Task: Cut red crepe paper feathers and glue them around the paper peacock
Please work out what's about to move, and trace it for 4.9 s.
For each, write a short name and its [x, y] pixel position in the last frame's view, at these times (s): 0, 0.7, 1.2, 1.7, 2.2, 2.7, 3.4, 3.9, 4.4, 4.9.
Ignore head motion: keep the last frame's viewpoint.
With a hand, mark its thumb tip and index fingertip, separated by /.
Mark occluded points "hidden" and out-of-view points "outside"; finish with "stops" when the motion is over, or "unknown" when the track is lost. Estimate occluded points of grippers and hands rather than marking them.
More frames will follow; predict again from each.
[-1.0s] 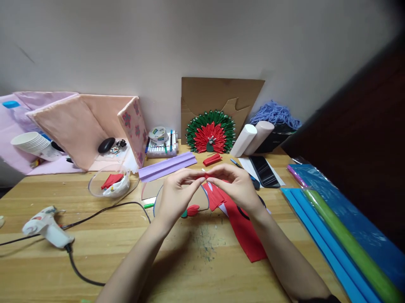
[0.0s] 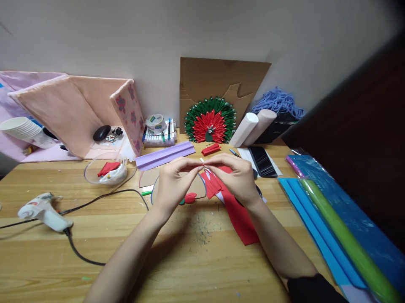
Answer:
small red crepe paper feather: [204, 166] [202, 168] [200, 167] [202, 168] [201, 167] [202, 168] [198, 172] [196, 170] stops
left hand: [202, 167]/[204, 164] [203, 167]/[202, 165] [203, 168]/[200, 167] [201, 171]/[205, 167] [199, 171]/[205, 168] [198, 172]/[204, 169] [200, 169]/[199, 177] [199, 171]/[197, 165] [196, 172]/[199, 169] [191, 174]/[196, 175]
right hand: [208, 166]/[203, 164] [208, 168]/[203, 166] [203, 169]/[201, 167] [203, 168]/[203, 168] [202, 168]/[202, 167] [206, 169]/[203, 169] [205, 174]/[200, 175] [202, 174]/[197, 172] [200, 173]/[198, 175] [198, 173]/[196, 176]

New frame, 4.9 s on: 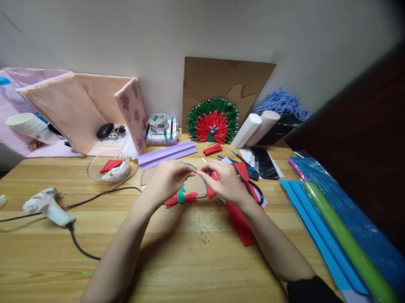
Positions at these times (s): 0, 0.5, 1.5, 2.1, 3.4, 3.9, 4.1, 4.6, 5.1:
small red crepe paper feather: [196, 171] [197, 165] [197, 166] [196, 164] [201, 161] [203, 170] [202, 172] [191, 190] [190, 191]
left hand: [193, 173]/[198, 175] [200, 168]/[198, 158] [196, 168]/[198, 150] [196, 169]/[195, 148] [197, 169]/[193, 147] [198, 173]/[202, 153] [195, 173]/[201, 155] [177, 167]/[179, 161] [169, 195]/[171, 192]
right hand: [200, 172]/[198, 175] [203, 167]/[200, 167] [203, 167]/[203, 168] [199, 171]/[200, 169] [202, 167]/[205, 166] [205, 167]/[205, 163] [205, 169]/[204, 165] [193, 190]/[191, 189] [193, 191]/[191, 191]

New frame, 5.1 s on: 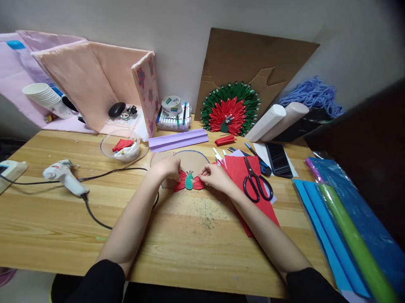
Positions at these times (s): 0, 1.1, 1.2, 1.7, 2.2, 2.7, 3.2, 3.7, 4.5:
small red crepe paper feather: [198, 178] [197, 181] [197, 181] [196, 182] [196, 182] [196, 181] [198, 182] [198, 181] [197, 170]
left hand: [178, 180]/[179, 176] [178, 179]/[178, 173] [179, 179]/[178, 173] [182, 177]/[177, 174] [185, 176]/[179, 174] [191, 181]/[189, 179] [191, 181]/[189, 179] [191, 181]/[189, 180] [183, 165]/[178, 175]
right hand: [202, 178]/[199, 178] [199, 180]/[197, 180] [199, 180]/[197, 181] [198, 180]/[197, 181] [198, 181]/[197, 182] [199, 181]/[198, 181] [203, 180]/[202, 182] [202, 180]/[202, 181] [198, 170]/[202, 173]

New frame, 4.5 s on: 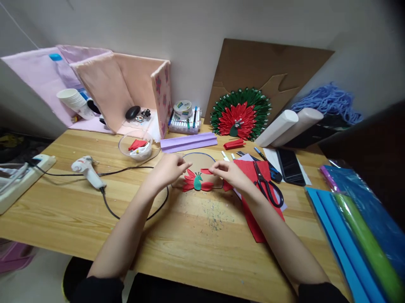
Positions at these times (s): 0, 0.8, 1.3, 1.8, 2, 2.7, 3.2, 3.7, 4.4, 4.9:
small red crepe paper feather: [206, 171] [117, 201] [68, 215] [62, 214] [67, 212] [72, 213] [76, 211] [74, 210] [44, 223] [114, 191]
white hot glue gun: [87, 170] [87, 170] [85, 175] [116, 182] [114, 194] [115, 196] [116, 195] [116, 195] [102, 168] [96, 168]
left hand: [194, 166]/[188, 174] [116, 199]/[127, 195] [74, 212]/[79, 213] [55, 221]/[62, 214] [56, 222]/[63, 212] [62, 224]/[71, 213] [64, 222]/[75, 211] [64, 220]/[74, 210] [54, 222]/[56, 225] [108, 201]/[117, 197]
right hand: [208, 171]/[211, 174] [123, 203]/[119, 203] [84, 185]/[90, 182] [116, 197]/[116, 199] [115, 207]/[117, 211] [116, 210]/[124, 215] [117, 209]/[125, 214] [117, 209]/[128, 213] [97, 179]/[103, 179] [122, 181]/[124, 180]

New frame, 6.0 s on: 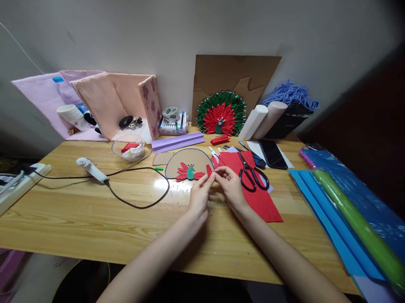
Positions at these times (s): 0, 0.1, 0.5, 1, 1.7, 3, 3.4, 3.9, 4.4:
small red crepe paper feather: [209, 171] [212, 170] [200, 170] [196, 172] stops
left hand: [218, 175]/[216, 174] [213, 178]/[210, 174] [176, 167]/[177, 169] [174, 171]/[177, 174] stops
right hand: [212, 173]/[216, 172] [214, 172]/[216, 169] [202, 170]/[203, 170] [199, 171]/[198, 171] [202, 172]/[200, 173] [201, 173]/[198, 173] [199, 173]/[198, 174] stops

